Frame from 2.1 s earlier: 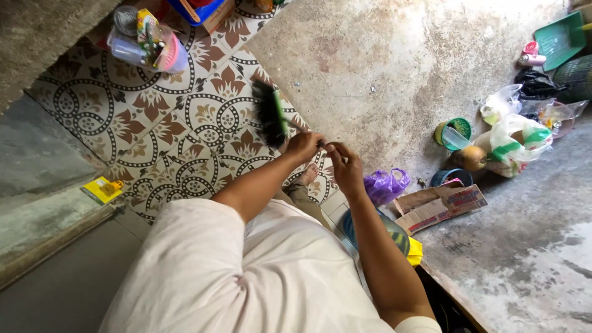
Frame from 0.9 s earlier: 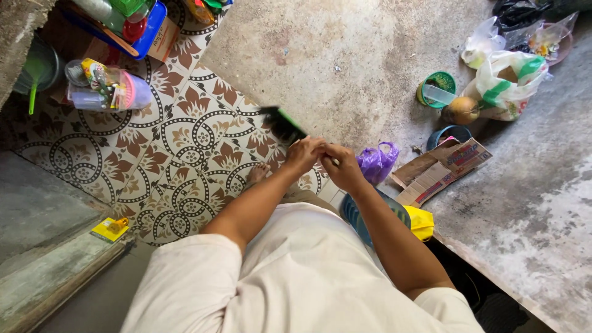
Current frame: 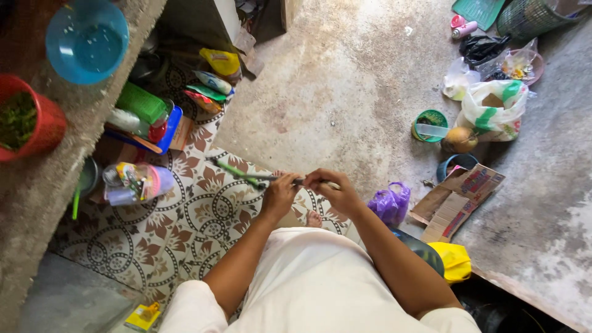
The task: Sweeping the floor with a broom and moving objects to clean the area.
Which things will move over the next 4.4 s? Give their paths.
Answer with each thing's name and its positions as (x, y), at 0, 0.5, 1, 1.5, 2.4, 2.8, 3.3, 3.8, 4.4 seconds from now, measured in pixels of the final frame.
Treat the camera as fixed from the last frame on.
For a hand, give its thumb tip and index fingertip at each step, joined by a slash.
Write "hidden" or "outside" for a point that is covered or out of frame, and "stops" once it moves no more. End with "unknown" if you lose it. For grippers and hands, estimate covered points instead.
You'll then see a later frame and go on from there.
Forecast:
green-headed broom with grey handle: (259, 178) (265, 111) (313, 80) (335, 159) (371, 188) (369, 309) (378, 183) (413, 113) (384, 125)
left hand: (300, 187)/(300, 180) (292, 130)/(294, 126) (330, 123)/(334, 118) (340, 204)/(348, 200) (362, 228)/(362, 226) (351, 302)/(350, 294) (364, 217)/(360, 216) (396, 159)/(396, 163) (376, 169)/(383, 173)
right hand: (315, 185)/(307, 184) (285, 130)/(281, 125) (327, 120)/(324, 113) (349, 178)/(347, 172) (368, 254)/(368, 247) (379, 293)/(379, 291) (375, 220)/(377, 212) (406, 164)/(412, 157) (398, 140)/(398, 137)

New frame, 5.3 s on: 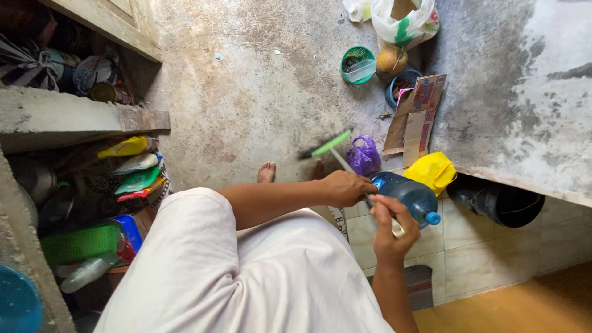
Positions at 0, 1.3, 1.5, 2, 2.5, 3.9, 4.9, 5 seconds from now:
green-headed broom with grey handle: (342, 162) (366, 147) (343, 130) (283, 42) (234, 105) (279, 32) outside outside
left hand: (367, 199)/(372, 196) (400, 162)/(403, 153) (379, 144)/(381, 137) (324, 78)/(330, 75) (300, 92)/(296, 82) (318, 18)/(313, 10) outside outside
right hand: (381, 204)/(379, 195) (423, 157)/(417, 153) (399, 132)/(392, 127) (340, 90)/(334, 76) (310, 58)/(302, 62) outside outside outside

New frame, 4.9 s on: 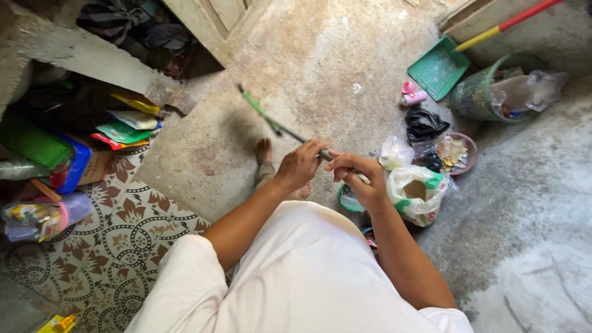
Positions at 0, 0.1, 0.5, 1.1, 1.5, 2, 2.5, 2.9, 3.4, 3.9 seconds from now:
green-headed broom with grey handle: (291, 134) (272, 136) (215, 102) (271, 38) (212, 79) (298, 42) (230, 46) (226, 49) outside (264, 16)
left hand: (319, 157)/(323, 147) (305, 155)/(308, 145) (249, 116)/(253, 107) (291, 83)/(295, 70) (258, 106)/(265, 96) (293, 84)/(301, 76) (268, 82)/(275, 72) (252, 81)/(256, 72) (297, 42)/(304, 28) (304, 49)/(309, 42)
right hand: (347, 176)/(333, 168) (330, 167)/(317, 161) (252, 112)/(242, 111) (277, 91)/(269, 80) (265, 90)/(257, 85) (262, 81)/(255, 72) (284, 77)/(269, 65) (248, 73)/(237, 68) (287, 32)/(279, 26) (327, 17)/(314, 13)

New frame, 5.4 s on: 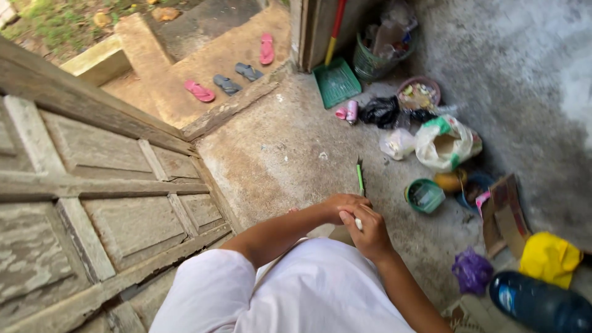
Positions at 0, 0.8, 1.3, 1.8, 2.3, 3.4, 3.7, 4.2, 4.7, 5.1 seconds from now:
green-headed broom with grey handle: (362, 188) (344, 187) (473, 298) (400, 214) (448, 251) (358, 125) (364, 139) (305, 101) (325, 112) (299, 110)
left hand: (359, 220)/(364, 211) (369, 224)/(370, 219) (426, 305)/(440, 303) (395, 245)/(400, 245) (441, 290)/(449, 286) (370, 165)/(380, 163) (372, 168)/(380, 162) (319, 129)/(327, 126) (339, 149)/(351, 138) (320, 135)/(327, 132)
right hand: (345, 214)/(343, 209) (393, 244)/(388, 237) (446, 301)/(451, 307) (434, 270)/(428, 270) (477, 298)/(470, 302) (391, 150)/(386, 153) (367, 142)/(369, 149) (321, 113)/(320, 119) (322, 120)/(330, 129) (317, 116)/(319, 125)

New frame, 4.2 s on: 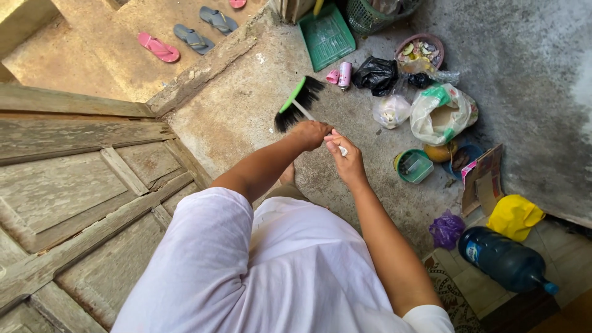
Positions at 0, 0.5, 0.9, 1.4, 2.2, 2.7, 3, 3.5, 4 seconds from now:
green-headed broom with grey handle: (305, 113) (335, 149) (299, 124) (285, 101) (263, 172) (276, 84) (298, 108) (312, 112) (291, 64)
left hand: (320, 138)/(328, 133) (349, 182)/(361, 168) (322, 147)/(329, 141) (324, 126)/(327, 118) (289, 158)/(284, 143) (303, 102)/(298, 87) (338, 109)/(329, 94) (338, 119)/(333, 109) (326, 87)/(319, 75)
right hand: (329, 143)/(326, 144) (339, 185)/(348, 190) (325, 148)/(325, 153) (335, 140)/(333, 143) (297, 153)/(294, 157) (313, 128)/(308, 127) (369, 115)/(360, 119) (348, 133)/(342, 133) (341, 108)/(335, 109)

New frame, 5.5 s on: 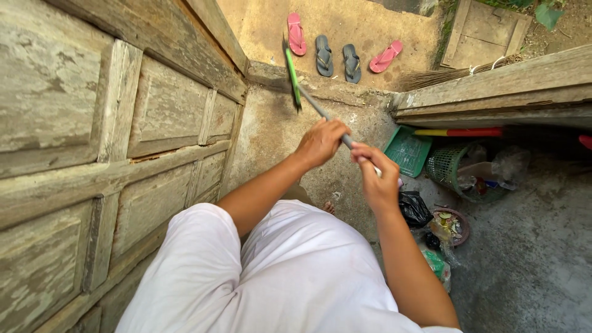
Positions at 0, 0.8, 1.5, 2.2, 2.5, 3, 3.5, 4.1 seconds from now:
green-headed broom with grey handle: (318, 108) (276, 107) (323, 106) (377, 101) (418, 124) (412, 251) (401, 198) (433, 223)
left hand: (343, 136)/(347, 134) (306, 122)/(309, 123) (354, 141)/(360, 133) (370, 135)/(375, 136) (403, 171)/(412, 167) (387, 269)/(389, 267) (379, 224)/(379, 221) (410, 246)/(416, 241)
right hand: (362, 157)/(353, 153) (324, 121)/(318, 121) (385, 156)/(376, 148) (372, 158)/(370, 154) (417, 204)/(412, 197) (429, 276)/(431, 269) (394, 254)/(395, 247) (442, 288)/(438, 280)

